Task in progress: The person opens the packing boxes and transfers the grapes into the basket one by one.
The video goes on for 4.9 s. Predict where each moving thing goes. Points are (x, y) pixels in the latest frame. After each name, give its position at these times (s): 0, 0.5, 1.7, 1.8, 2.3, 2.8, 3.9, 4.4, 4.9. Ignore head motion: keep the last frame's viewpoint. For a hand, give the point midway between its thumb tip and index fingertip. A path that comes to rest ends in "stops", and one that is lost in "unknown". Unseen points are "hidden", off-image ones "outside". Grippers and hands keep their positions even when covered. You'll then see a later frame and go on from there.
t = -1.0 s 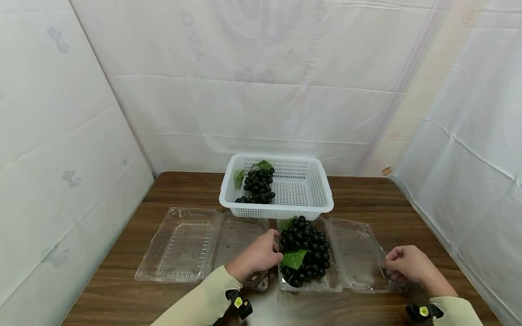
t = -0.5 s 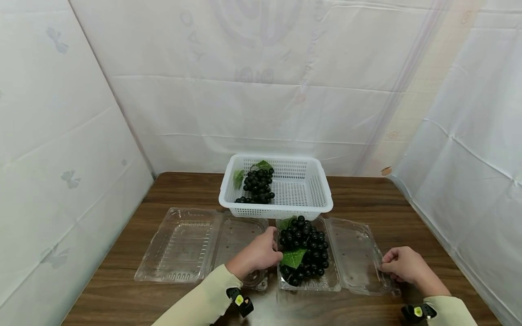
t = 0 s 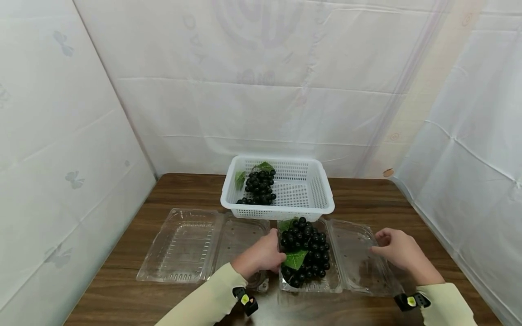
right hand: (366, 244) (315, 233) (298, 236) (297, 235) (293, 236) (295, 235) (295, 234) (298, 231) (300, 225)

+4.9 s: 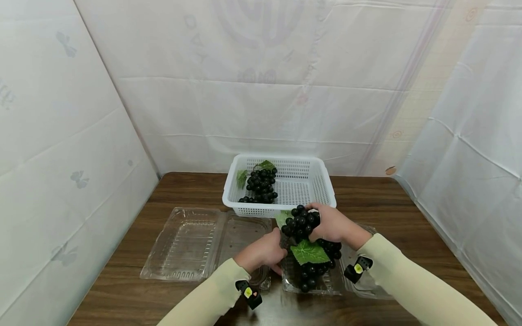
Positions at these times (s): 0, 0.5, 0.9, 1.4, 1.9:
bunch of black grapes with green leaves: (310, 243) (312, 229) (314, 215) (312, 195) (310, 175)
right hand: (301, 224) (302, 210) (304, 195) (304, 176) (301, 157)

